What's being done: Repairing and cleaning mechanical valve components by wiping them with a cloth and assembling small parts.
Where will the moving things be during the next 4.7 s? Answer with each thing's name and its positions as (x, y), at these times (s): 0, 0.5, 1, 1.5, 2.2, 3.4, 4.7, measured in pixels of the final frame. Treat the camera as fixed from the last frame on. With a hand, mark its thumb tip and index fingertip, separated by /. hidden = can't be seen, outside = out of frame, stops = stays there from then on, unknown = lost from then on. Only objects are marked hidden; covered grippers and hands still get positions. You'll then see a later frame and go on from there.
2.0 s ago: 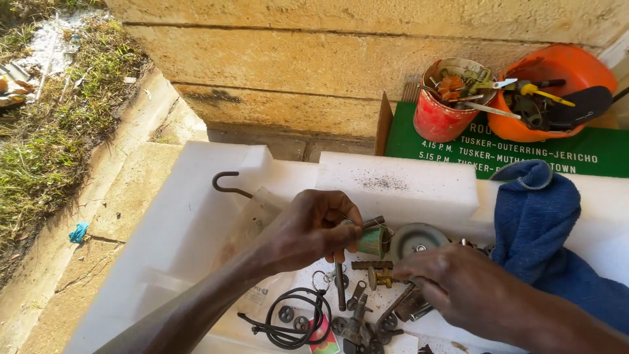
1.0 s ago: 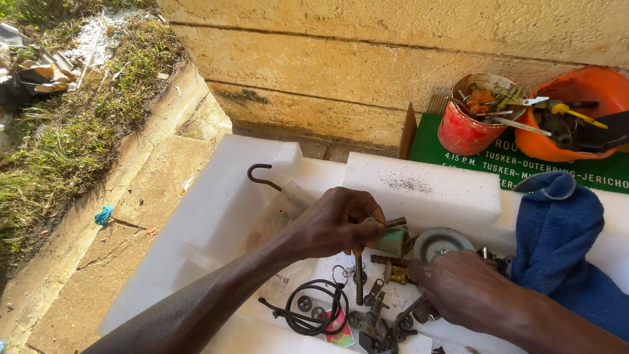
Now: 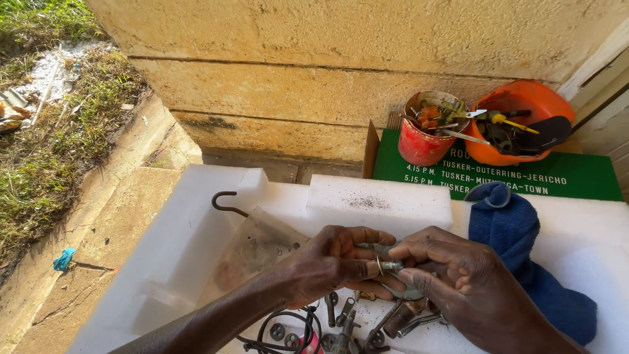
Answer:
small metal valve stem with washer: (383, 265) (406, 241) (400, 237) (366, 211) (361, 219) (390, 242) (396, 213)
small silver nut: (396, 266) (419, 242) (408, 238) (371, 206) (364, 213) (395, 238) (402, 210)
grey metal tap with lever: (341, 342) (341, 342) (341, 342) (341, 342) (341, 342) (344, 350) (390, 283)
left hand: (385, 271)/(404, 251) (409, 249)/(418, 217) (403, 237)/(416, 227) (368, 210)/(378, 202) (355, 217)/(378, 209) (388, 237)/(406, 231) (393, 209)/(411, 206)
right hand: (403, 275)/(386, 255) (408, 255)/(405, 224) (405, 253)/(399, 211) (410, 248)/(407, 224) (418, 312)/(436, 330) outside/(351, 338) (405, 305)/(423, 315)

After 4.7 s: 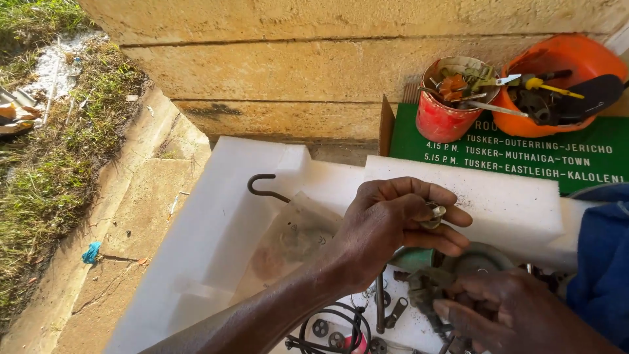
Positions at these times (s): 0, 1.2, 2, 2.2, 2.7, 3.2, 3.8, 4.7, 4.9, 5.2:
small metal valve stem with washer: (432, 214) (454, 226) (470, 271) (456, 258) (426, 229) stops
small silver nut: (439, 210) (460, 222) (447, 228) (443, 229) (435, 232) (434, 229) stops
blue cloth: (604, 265) outside (532, 305) (555, 317) outside outside outside outside stops
grey metal tap with lever: (425, 290) (414, 308) stops
rusty valve with grey disc: (479, 267) (479, 267) (479, 267) (479, 267) (479, 267) (479, 267) (479, 267) (479, 267) (479, 267) (465, 303)
chrome two-armed pipe handle: outside outside outside outside outside outside outside outside (570, 353) outside
left hand: (428, 210)/(451, 206) (456, 229)/(473, 218) (480, 283)/(486, 211) (490, 273)/(484, 232) (441, 233)/(445, 216) (440, 232)/(445, 217) (442, 232)/(446, 217) (423, 228)/(444, 223) (424, 228)/(441, 221) (429, 228)/(446, 223)
right hand: (440, 309)/(461, 318) (556, 243)/(541, 242) (494, 269)/(491, 264) (506, 285)/(493, 258) outside outside (602, 297)/(591, 314) (553, 294)/(549, 301) (519, 345)/(550, 339) outside

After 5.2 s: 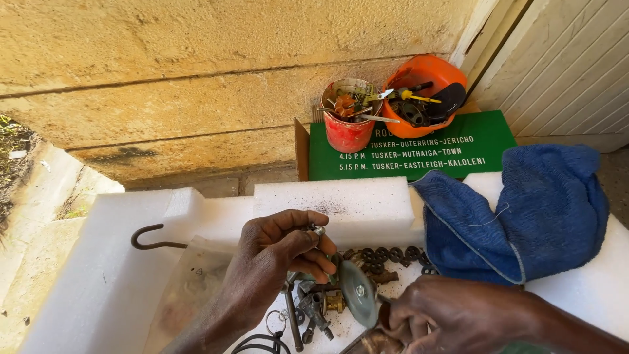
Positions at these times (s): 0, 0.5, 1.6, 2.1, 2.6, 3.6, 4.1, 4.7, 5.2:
small metal valve stem with washer: (316, 232) (315, 230) hidden (323, 251) (332, 257) hidden hidden (303, 261) hidden
rusty valve with grey disc: (360, 293) (360, 295) (325, 307) (326, 341) stops
chrome two-armed pipe handle: (409, 322) (403, 344) (350, 341) (376, 304) (403, 319) outside stops
rusty hooked metal rod: (356, 341) (356, 341) (356, 341) (356, 341) (356, 341) (391, 298) (406, 280) (396, 253) (389, 232)
threaded pipe fitting with white tape: hidden hidden (350, 265) (350, 265) (350, 265) (350, 265) (350, 265) (356, 266) (356, 247)
left hand: (316, 234)/(332, 226) (317, 233)/(332, 225) (334, 266)/(349, 265) (325, 253)/(338, 251) (325, 262)/(344, 256) (355, 305)/(371, 295) (321, 293)/(332, 298) (321, 245)/(323, 259) (348, 268)/(345, 284)
right hand: (405, 352)/(391, 342) (408, 338)/(387, 297) (344, 315)/(348, 327) (379, 278)/(367, 288) (393, 324)/(410, 324) outside (396, 255)/(389, 256) (362, 278)/(363, 266) (368, 260)/(357, 245)

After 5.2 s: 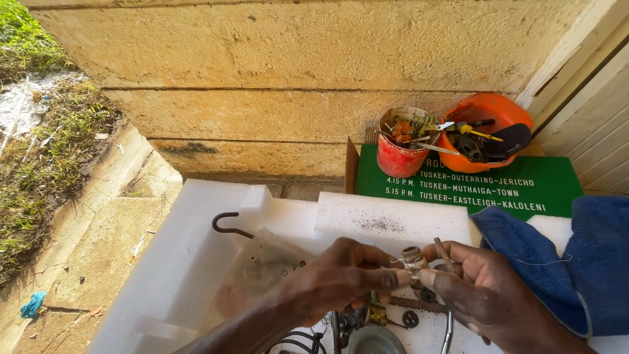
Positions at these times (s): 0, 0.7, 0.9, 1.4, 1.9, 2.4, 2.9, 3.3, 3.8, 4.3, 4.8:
small metal valve stem with washer: hidden hidden hidden hidden hidden hidden hidden (354, 263) (361, 274) hidden hidden
rusty hooked metal rod: (444, 256) (428, 273) (437, 281) (442, 262) (449, 288) (456, 274) (427, 260) (406, 250) (400, 261) (410, 248) (401, 273)
threaded pipe fitting with white tape: (414, 262) (400, 266) (397, 259) (394, 263) (406, 283) (421, 284) (422, 270) (438, 246) (433, 254) (440, 245) (421, 287)
left hand: (407, 279)/(400, 294) (417, 279)/(406, 283) (410, 276)/(396, 273) (401, 280)/(383, 262) (403, 300)/(396, 275) (423, 307)/(408, 289) (411, 266)/(408, 270) (371, 214)/(393, 243) (379, 230)/(399, 253) (398, 258)/(396, 270) (398, 249)/(394, 289)
right hand: (422, 277)/(410, 262) (413, 289)/(393, 269) (429, 291)/(405, 263) (459, 274)/(440, 267) (457, 296)/(437, 267) (452, 281)/(431, 250) (438, 260)/(424, 285) (462, 242)/(452, 258) (458, 246)/(444, 274) (458, 234)/(446, 261) (430, 288)/(402, 271)

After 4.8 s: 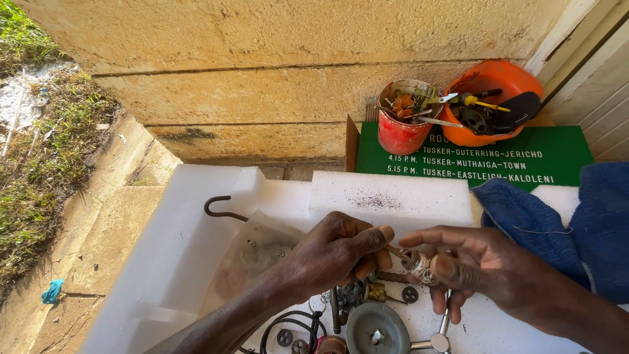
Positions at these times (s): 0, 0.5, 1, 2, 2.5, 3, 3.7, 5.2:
grey metal tap with lever: (349, 294) (349, 294) hidden hidden (355, 291) (374, 264) (377, 234) (359, 218)
rusty hooked metal rod: (398, 253) (410, 275) (405, 297) (405, 284) (409, 304) (402, 254) (412, 232) (424, 259)
threaded pipe fitting with white tape: (420, 266) (434, 278) (447, 288) (445, 277) (447, 290) (447, 287) (448, 282) (488, 284)
left hand: (394, 229)/(390, 269) (390, 238)/(394, 271) (356, 280)/(365, 291) (340, 298)/(341, 302) (330, 262)/(337, 273) (370, 279)/(374, 250) (385, 219)/(367, 257) (367, 206)/(355, 242)
right hand: (428, 267)/(400, 250) (432, 278)/(420, 282) (409, 307)/(436, 305) (412, 295)/(433, 294) (419, 312)/(435, 308) (408, 280)/(401, 276) (417, 255)/(413, 261) (442, 273)/(434, 261)

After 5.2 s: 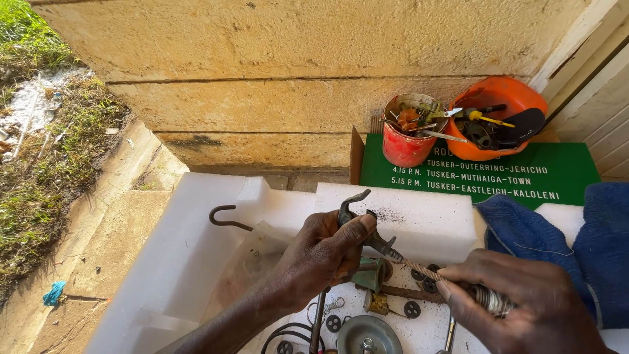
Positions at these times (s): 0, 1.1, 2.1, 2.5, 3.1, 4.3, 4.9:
grey metal tap with lever: (364, 231) (381, 263) (373, 237) (408, 283) (414, 299) (410, 284) (398, 259)
rusty hooked metal rod: (428, 272) (430, 274) (438, 280) (429, 318) (432, 334) (418, 320) (417, 313)
threaded pipe fitting with white tape: (491, 300) (499, 297) (508, 296) (484, 305) hidden (468, 308) hidden
left hand: (372, 219)/(359, 253) (394, 286)/(407, 270) (381, 223)/(379, 258) (425, 304)/(390, 295) (421, 306)/(420, 332) (404, 288)/(402, 323) (405, 273)/(369, 280)
right hand: (445, 288)/(437, 275) (448, 288)/(441, 280) (460, 285)/(453, 284) (434, 298)/(410, 270) (425, 315)/(398, 274) (417, 298)/(395, 265) (428, 287)/(407, 274)

